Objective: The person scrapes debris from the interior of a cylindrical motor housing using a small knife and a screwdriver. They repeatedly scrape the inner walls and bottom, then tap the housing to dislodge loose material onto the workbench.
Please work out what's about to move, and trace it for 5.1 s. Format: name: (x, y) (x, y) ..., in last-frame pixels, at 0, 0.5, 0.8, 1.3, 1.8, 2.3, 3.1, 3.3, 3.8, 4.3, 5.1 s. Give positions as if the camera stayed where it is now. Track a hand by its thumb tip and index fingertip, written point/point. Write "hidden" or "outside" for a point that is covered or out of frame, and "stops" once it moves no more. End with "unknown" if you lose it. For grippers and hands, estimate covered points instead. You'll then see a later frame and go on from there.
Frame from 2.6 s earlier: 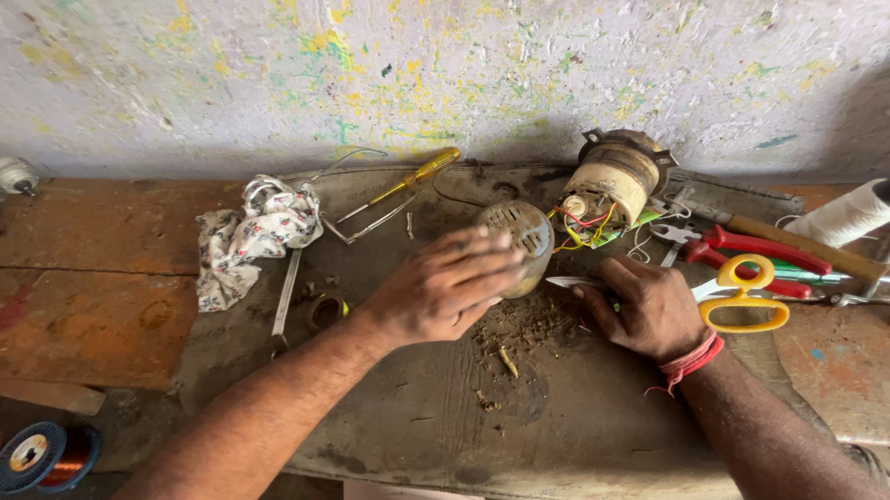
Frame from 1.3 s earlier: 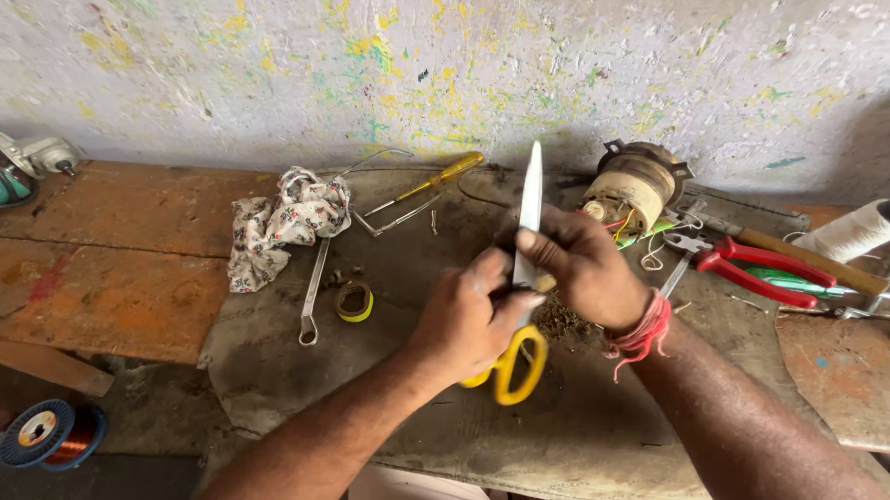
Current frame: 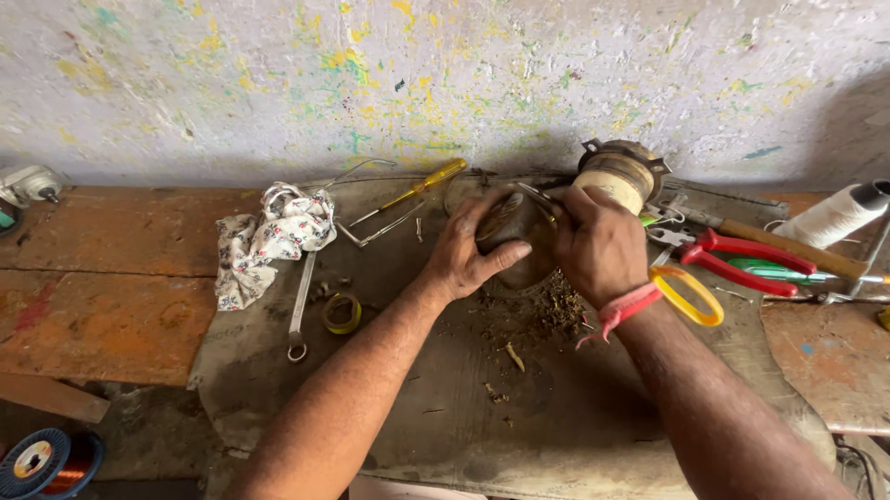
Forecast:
yellow-handled scissors: (612, 250) (589, 238) (588, 243) (589, 244) (589, 244) (578, 230) (577, 235) (580, 247) (574, 231) (573, 230) (575, 251)
cylindrical vented metal motor housing: (517, 239) (501, 233) (498, 231) stops
left hand: (524, 254)/(509, 188) (510, 249)/(498, 186) (512, 247)/(496, 186) (512, 248)/(499, 185) (511, 248)/(496, 187) (513, 250)/(498, 184) (512, 247)/(499, 186) (511, 242)/(499, 185) (514, 245)/(500, 184) stops
right hand: (554, 207)/(556, 204) (528, 203)/(545, 204) (525, 220)/(535, 219) (527, 214)/(536, 215) (531, 218)/(537, 216) (520, 192)/(534, 197) (522, 193)/(536, 198) (526, 219)/(531, 218) (519, 187)/(532, 190) (515, 186)/(530, 191) (521, 224)/(526, 223)

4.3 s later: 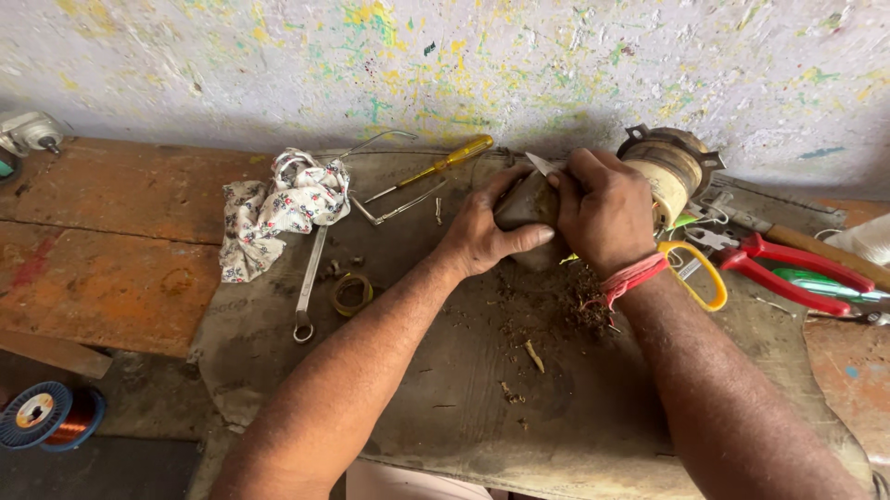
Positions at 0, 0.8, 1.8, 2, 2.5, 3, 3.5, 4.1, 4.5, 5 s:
yellow-handled scissors: (617, 225) (620, 249) (614, 237) (614, 232) (618, 236) (617, 247) (617, 250) (629, 252) (631, 264) (689, 246)
cylindrical vented metal motor housing: (530, 214) (528, 213) (526, 215) (530, 213) (531, 220) (531, 217) (530, 215) (531, 216) (539, 218) (552, 242)
left hand: (549, 237)/(532, 164) (551, 240)/(534, 167) (550, 240)/(534, 168) (548, 238)/(531, 165) (551, 249)/(534, 168) (551, 244)/(535, 166) (555, 245)/(537, 170) (552, 247)/(535, 168) (555, 250)/(541, 167) (555, 295)/(560, 189)
right hand: (556, 171)/(573, 178) (561, 215)/(566, 213) (563, 191)/(571, 193) (562, 181)/(572, 184) (564, 189)/(572, 192) (566, 196)/(577, 197) (561, 206)/(570, 208) (566, 210)/(573, 209) (570, 238)/(569, 230) (665, 212)/(684, 195)

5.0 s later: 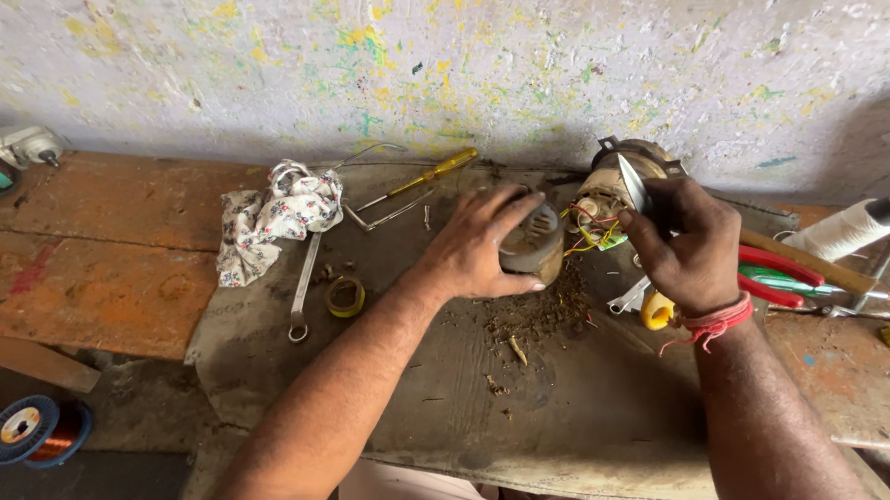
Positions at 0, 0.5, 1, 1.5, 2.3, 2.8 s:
yellow-handled scissors: (654, 243) (653, 234) (661, 236) (648, 241) (635, 263) (837, 276)
cylindrical vented metal motor housing: (531, 242) (548, 255) (561, 256) (537, 246) stops
left hand: (536, 293)/(538, 193) (585, 274)/(578, 236) (590, 254)/(611, 212) (630, 310)/(625, 292) (606, 317)/(598, 295) (556, 290)/(536, 215)
right hand: (632, 213)/(648, 197) (633, 212)/(655, 205) (646, 221)/(661, 204) (641, 243)/(659, 227) (691, 278)/(738, 233) (778, 195)/(774, 149)

